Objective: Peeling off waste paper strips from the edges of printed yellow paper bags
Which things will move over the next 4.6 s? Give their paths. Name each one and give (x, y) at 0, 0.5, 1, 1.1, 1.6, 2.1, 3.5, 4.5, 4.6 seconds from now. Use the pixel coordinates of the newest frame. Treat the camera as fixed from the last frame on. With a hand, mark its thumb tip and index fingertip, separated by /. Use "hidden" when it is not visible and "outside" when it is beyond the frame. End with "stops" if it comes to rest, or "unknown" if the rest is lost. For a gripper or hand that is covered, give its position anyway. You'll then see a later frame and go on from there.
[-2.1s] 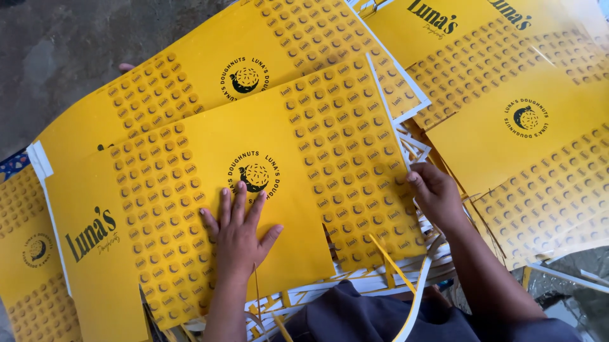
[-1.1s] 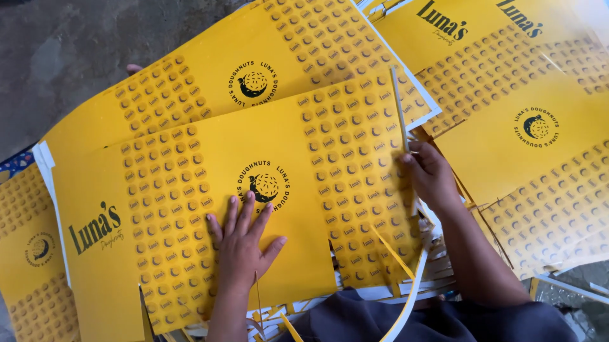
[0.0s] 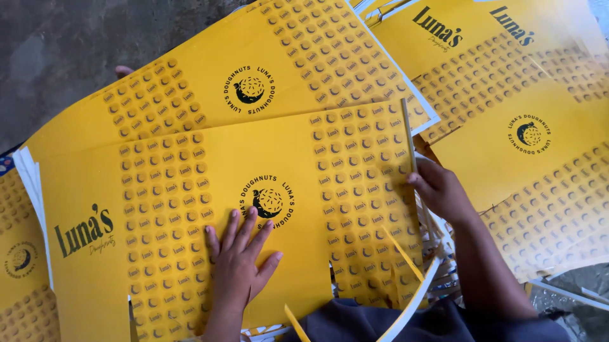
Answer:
yellow printed paper bag sheet: (233, 223) (233, 222) (233, 222) (233, 221) (230, 213) (212, 178) (478, 105) (505, 115) (505, 115)
yellow printed paper bag sheet: (221, 97) (221, 97) (221, 97) (221, 97) (221, 97) (221, 97) (213, 125) (207, 151) (207, 151)
long white waste paper strip: (434, 264) (426, 262) (430, 264) (427, 266) (376, 291) stops
left hand: (278, 254)/(271, 222) (278, 253)/(271, 222) (279, 253)/(269, 222) (278, 253)/(269, 222) (272, 244)/(261, 215) (236, 208)/(221, 183) (255, 249)/(255, 229) outside/(249, 328) outside/(250, 340)
right hand: (408, 173)/(411, 180) (419, 138)/(413, 142) (421, 95)/(415, 108) (439, 92)/(432, 103) (410, 190)/(411, 170) (395, 221)/(405, 188) (536, 252)/(531, 253) (437, 329)/(444, 287) (412, 292)/(422, 274)

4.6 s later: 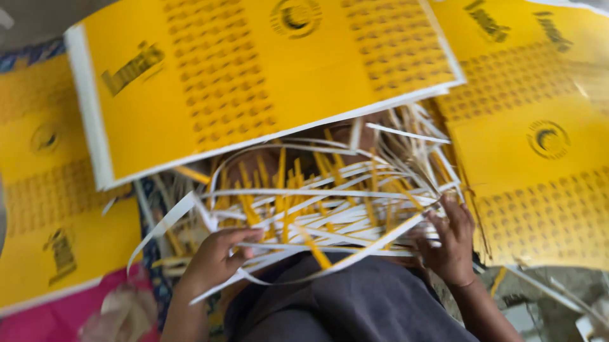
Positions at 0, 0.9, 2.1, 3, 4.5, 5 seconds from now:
yellow printed paper bag sheet: (266, 65) (266, 65) (252, 62) (233, 54) (312, 66) (314, 68)
left hand: (253, 253)/(262, 236) (237, 224)/(222, 195) (243, 209)/(241, 188) (128, 228)/(152, 185) (185, 175)/(194, 179) (187, 184)/(188, 179)
right hand: (414, 233)/(431, 214) (371, 189)/(359, 157) (252, 152)/(240, 127) (302, 108)/(292, 109) (246, 126)/(244, 98) (246, 125)/(242, 97)

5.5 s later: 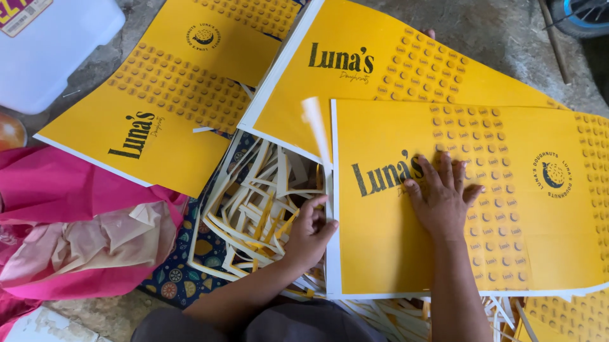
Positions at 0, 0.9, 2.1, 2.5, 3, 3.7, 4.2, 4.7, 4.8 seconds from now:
yellow printed paper bag sheet: (504, 198) (515, 210) (527, 233) (501, 226) (505, 231) (481, 225) (466, 221) (441, 189) (431, 181)
long white waste paper strip: (476, 294) (475, 298) (436, 291) (438, 292) (434, 301) (430, 302) (420, 315) (411, 314) (405, 313)
left hand: (335, 222)/(326, 197) (330, 234)/(318, 204) (401, 223)/(405, 185) (377, 203)/(374, 170) (444, 246)/(438, 205) (426, 206)/(423, 176) (479, 239)/(469, 200) (435, 202)/(441, 171) (425, 194)/(431, 163)
right hand: (407, 177)/(421, 157) (424, 246)/(399, 244) (397, 285)/(381, 290) (459, 298)/(444, 297) (419, 290)/(409, 301) (447, 299)/(427, 307) (410, 298)/(396, 306) (465, 331)/(432, 311) (468, 335)/(439, 316)

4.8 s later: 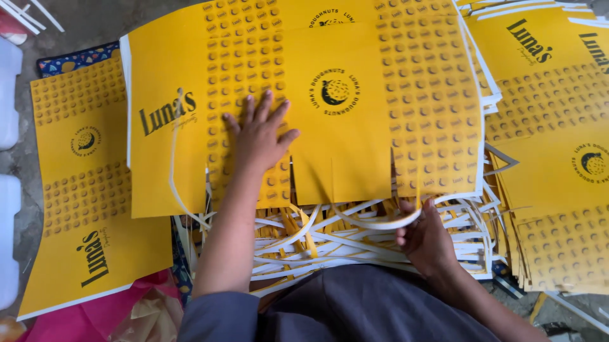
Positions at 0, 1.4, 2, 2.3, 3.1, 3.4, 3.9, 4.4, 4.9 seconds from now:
yellow printed paper bag sheet: (303, 114) (284, 122) (261, 127) stops
long white waste paper strip: (376, 224) (358, 222) (326, 240) (324, 259) (318, 282) (317, 284) (321, 284) (325, 283) (328, 287)
left hand: (297, 130)/(287, 102) (298, 139)/(289, 107) (332, 140)/(316, 110) (330, 145)/(316, 113) (326, 155)/(317, 121) (327, 156)/(318, 122) (327, 158)/(319, 125) stops
right hand: (431, 203)/(402, 205) (446, 199)/(445, 201) (399, 235)/(405, 250) (399, 242)/(403, 255) (394, 215)/(397, 225) (395, 197)/(396, 212) (401, 186)/(397, 196) (401, 184)/(403, 196) (417, 158)/(411, 166)

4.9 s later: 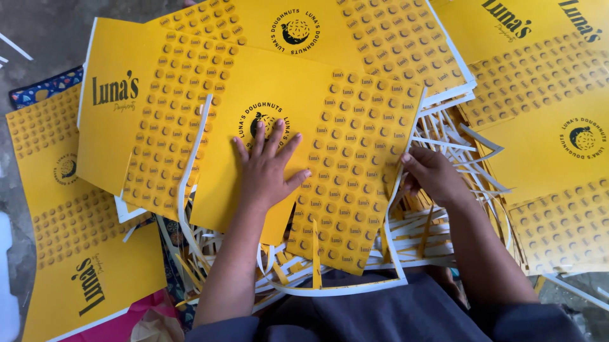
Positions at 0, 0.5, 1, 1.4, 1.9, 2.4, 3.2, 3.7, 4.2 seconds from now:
yellow printed paper bag sheet: (241, 147) (240, 143) (242, 142) (238, 143) (237, 150) (348, 101) (575, 137) (592, 139) (580, 124)
long white waste paper strip: (331, 291) (332, 289) (334, 289) (334, 290) (381, 285) stops
left hand: (310, 170)/(300, 136) (309, 172)/(300, 138) (309, 171)/(300, 138) (309, 166)/(298, 133) (312, 161)/(294, 128) (342, 205)/(329, 162) (346, 197)/(333, 152) (329, 194)/(313, 154) (258, 190)/(228, 165)
right hand: (403, 156)/(399, 165) (428, 149)/(420, 158) (421, 131)/(414, 138) (448, 143)/(449, 144) (377, 200)/(388, 174) (529, 164)/(541, 154) (582, 263)/(598, 264) (524, 224)/(551, 216) (543, 171)/(567, 163)

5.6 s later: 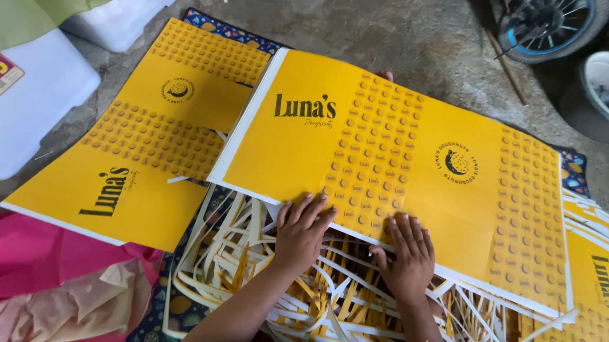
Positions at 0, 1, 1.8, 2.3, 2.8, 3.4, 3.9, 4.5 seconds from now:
yellow printed paper bag sheet: (409, 171) (409, 170) (431, 172) (471, 187) (474, 191) (471, 193) (465, 195) (471, 206)
left hand: (325, 222)/(336, 209) (314, 225)/(332, 207) (297, 197)/(309, 187) (360, 282)/(365, 264) (295, 241)/(288, 222) (312, 252)/(308, 251) (313, 249)/(312, 249) (313, 252)/(300, 207)
right hand: (372, 247)/(391, 220) (382, 238)/(389, 221) (430, 246)/(434, 240) (397, 236)/(405, 210) (381, 236)/(392, 206) (371, 286)/(376, 241) (380, 282)/(375, 251) (356, 277)/(358, 253)

